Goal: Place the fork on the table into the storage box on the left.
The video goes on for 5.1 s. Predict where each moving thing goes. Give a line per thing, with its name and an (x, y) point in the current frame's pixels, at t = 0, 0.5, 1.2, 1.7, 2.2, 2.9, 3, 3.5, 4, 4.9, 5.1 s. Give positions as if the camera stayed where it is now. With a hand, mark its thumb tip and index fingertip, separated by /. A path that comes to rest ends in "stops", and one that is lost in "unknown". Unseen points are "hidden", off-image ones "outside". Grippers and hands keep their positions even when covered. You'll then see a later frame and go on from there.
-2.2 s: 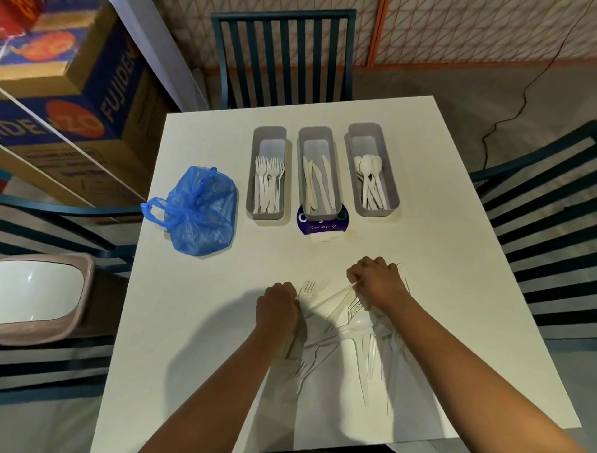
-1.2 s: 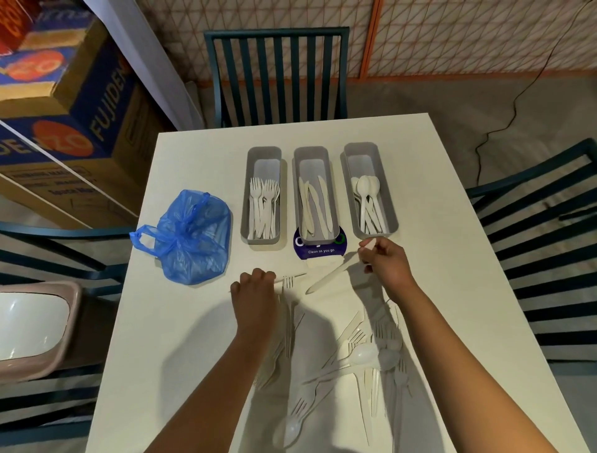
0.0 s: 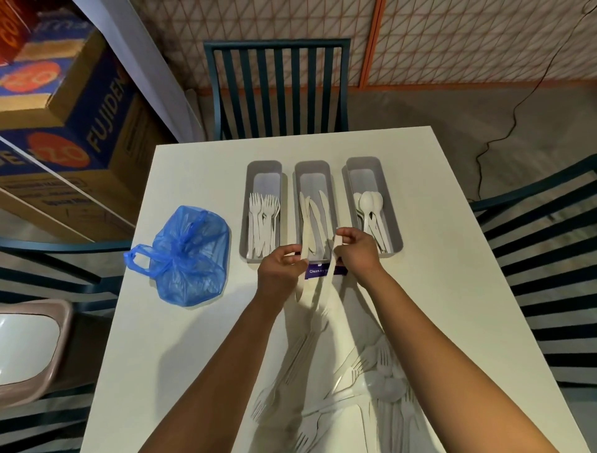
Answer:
white plastic knife: (305, 245) (305, 206) hidden hidden hidden hidden hidden hidden hidden hidden hidden
white plastic knife: (330, 271) (329, 202) hidden hidden hidden hidden hidden hidden hidden hidden hidden
white plastic fork: (280, 383) (280, 383) (280, 383) (280, 383) (288, 361) (275, 329) (279, 316) (261, 290) (254, 221) hidden hidden
white plastic fork: (309, 338) (309, 338) (309, 338) (309, 338) (324, 334) (336, 329) (335, 329) (299, 288) (273, 229) hidden hidden
left hand: (306, 260)/(300, 248) (313, 221)/(310, 212) (303, 261)/(304, 260) (288, 343)/(285, 344) (268, 381)/(267, 368) (269, 318)/(266, 314) (259, 308)/(264, 300) (260, 291)/(268, 284) (243, 239)/(247, 227) (271, 249)/(277, 242) (289, 281)/(293, 275)
right hand: (341, 252)/(335, 233) (327, 197)/(327, 178) (344, 306)/(338, 284) (334, 336)/(326, 312) (317, 348)/(320, 335) (335, 343)/(333, 334) (336, 339)/(333, 331) (303, 296)/(302, 277) (278, 231)/(275, 217) (302, 284)/(294, 277) (336, 287)/(324, 283)

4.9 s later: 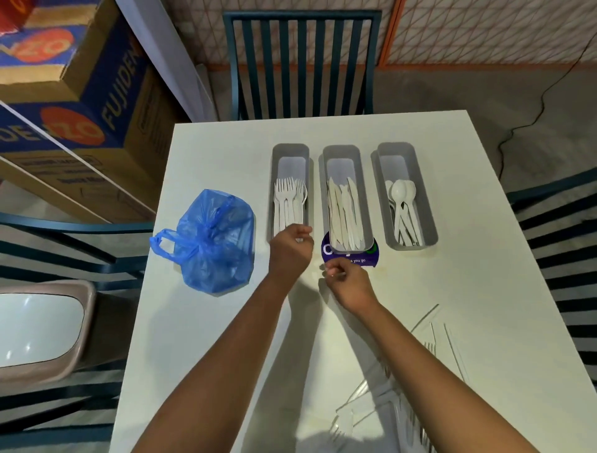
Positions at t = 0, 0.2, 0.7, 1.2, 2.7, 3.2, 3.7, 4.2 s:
white plastic spoon: hidden hidden (389, 388) (389, 385) (383, 312) (383, 255) (394, 204) (411, 201)
white plastic spoon: hidden hidden hidden (428, 377) (428, 326) (429, 268) (416, 202) hidden
left hand: (302, 240)/(308, 233) (320, 274)/(324, 268) (355, 337)/(357, 332) (390, 401)/(381, 382) (391, 324)/(393, 312) (384, 272)/(380, 263) (392, 221)/(389, 211) (417, 217)/(413, 200)
right hand: (332, 277)/(324, 270) (368, 282)/(356, 277) (430, 326)/(413, 324) (434, 361)/(419, 355) (424, 313)/(411, 313) (426, 260)/(419, 258) (419, 194)/(422, 191) (410, 277)/(436, 252)

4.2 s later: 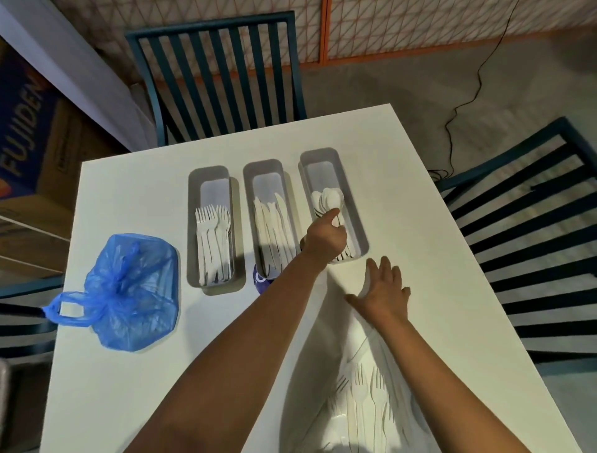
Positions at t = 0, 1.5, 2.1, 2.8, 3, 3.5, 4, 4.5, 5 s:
white plastic fork: (348, 447) (348, 447) (348, 437) (347, 400) (340, 394) (269, 336) (206, 255) (200, 245) hidden
white plastic fork: (360, 406) (360, 406) (363, 401) (377, 392) (374, 387) (345, 342) (266, 269) (224, 241) hidden
left hand: (340, 229)/(337, 211) (345, 422)/(324, 425) (345, 408)/(327, 407) (348, 418)/(333, 385) (339, 399)/(335, 378) (269, 336)/(278, 330) (198, 274)/(201, 260) (192, 255)/(188, 233) (198, 261)/(204, 245)
right hand: (348, 291)/(372, 259) (355, 392)/(369, 389) (352, 390)/(366, 390) (375, 375)/(376, 387) (373, 372)/(373, 381) (335, 338)/(330, 342) (245, 267)/(250, 265) (201, 228)/(225, 208) (254, 297)/(249, 282)

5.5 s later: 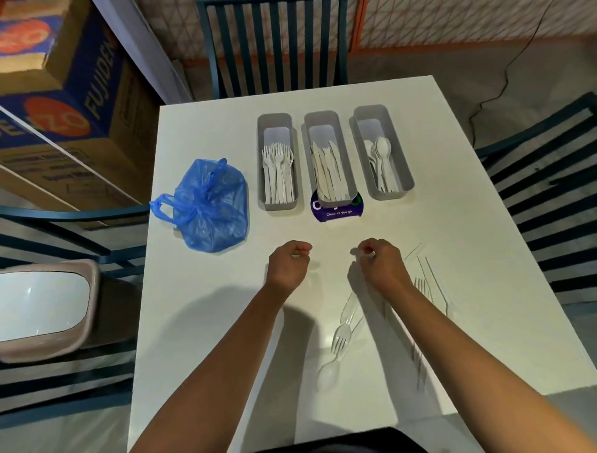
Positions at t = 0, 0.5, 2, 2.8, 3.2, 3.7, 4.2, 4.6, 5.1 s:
white plastic fork: (347, 322) (347, 322) (317, 273) (310, 233) (316, 189) (275, 165) hidden hidden hidden
white plastic spoon: (338, 358) (338, 358) (334, 350) (364, 243) (384, 193) (387, 157) (389, 152) hidden hidden
left hand: (303, 254)/(310, 248) (325, 315)/(349, 315) (322, 275)/(324, 268) (308, 241)/(312, 237) (313, 205)/(319, 195) (276, 175)/(269, 164) (291, 187)/(290, 181) (302, 250)/(305, 245) (313, 277)/(308, 269)
right hand: (368, 256)/(359, 249) (378, 323)/(362, 319) (350, 336)/(340, 332) (371, 259)/(367, 251) (388, 208)/(379, 194) (395, 169)/(388, 162) (395, 184)/(391, 174) (405, 248)/(396, 244) (407, 266)/(396, 261)

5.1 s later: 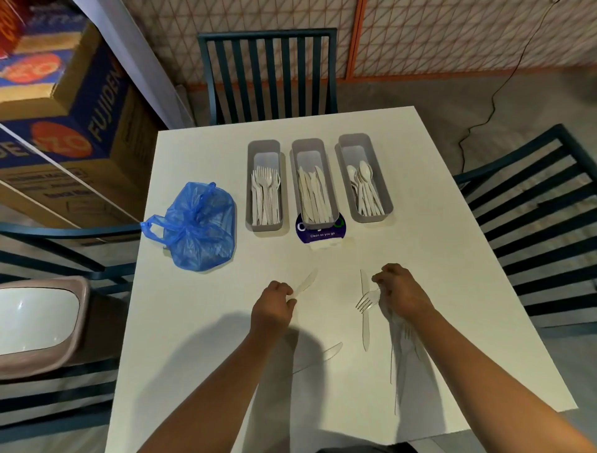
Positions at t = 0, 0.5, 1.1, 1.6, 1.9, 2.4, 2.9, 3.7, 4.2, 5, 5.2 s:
white plastic knife: (298, 291) (299, 288) (298, 284) (278, 262) (260, 232) (248, 227) (297, 198) hidden hidden hidden hidden
white plastic fork: (375, 294) (377, 293) (374, 279) (322, 248) (290, 215) (271, 189) hidden hidden hidden hidden hidden
white plastic knife: (365, 312) (365, 312) (365, 312) (365, 312) (365, 312) (365, 312) (365, 312) (365, 312) (365, 312) (364, 296) (357, 297)
left hand: (294, 296)/(290, 289) (289, 290)/(287, 287) (306, 314)/(298, 300) (271, 270)/(273, 271) (250, 243)/(254, 242) (238, 235)/(242, 234) (294, 211)/(292, 193) (319, 239)/(327, 236) (356, 306)/(363, 293) (346, 307)/(357, 295) (339, 307)/(348, 288)
right hand: (386, 286)/(376, 281) (389, 284)/(380, 287) (394, 276)/(380, 276) (332, 259)/(328, 255) (294, 222)/(293, 216) (270, 191)/(274, 182) (327, 262)/(333, 242) (367, 251)/(357, 245) (417, 289)/(404, 286) (429, 314)/(427, 310) (432, 316)/(428, 313)

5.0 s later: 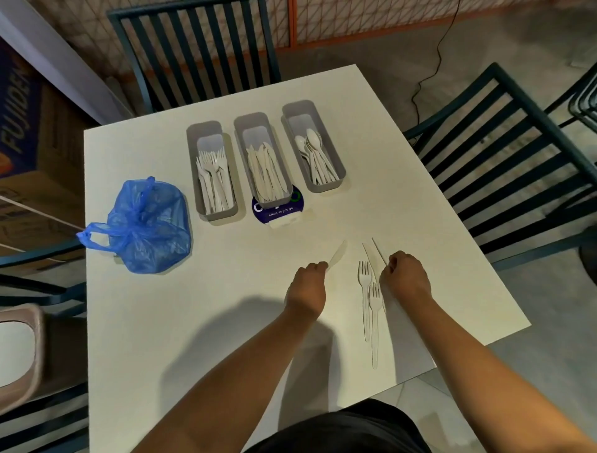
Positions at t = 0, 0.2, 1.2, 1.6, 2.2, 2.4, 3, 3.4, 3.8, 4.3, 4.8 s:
white plastic knife: (329, 264) (323, 266) (307, 252) (289, 207) (256, 168) (257, 161) hidden hidden hidden hidden hidden
white plastic spoon: (385, 262) (386, 260) (365, 234) (352, 200) (321, 150) (319, 145) (322, 156) stops
white plastic knife: (286, 338) (286, 338) (286, 338) (286, 338) (286, 338) (286, 338) (286, 338) (286, 338) (286, 338) (284, 331) (285, 325)
left hand: (313, 278)/(323, 264) (307, 279)/(313, 259) (299, 264)/(301, 259) (287, 225)/(287, 211) (260, 183)/(258, 176) (260, 171)/(256, 162) (270, 219)/(272, 214) (255, 257)/(261, 248) (249, 313)/(255, 302) (284, 337)/(283, 322) (281, 331)/(280, 322)
right hand: (393, 269)/(391, 266) (395, 270)/(393, 268) (375, 231)/(366, 230) (361, 209)/(349, 199) (333, 158)/(322, 151) (325, 146)/(315, 139) (359, 194)/(355, 185) (380, 242)/(377, 232) (394, 285)/(389, 270) (382, 296)/(387, 290) (372, 292)/(383, 291)

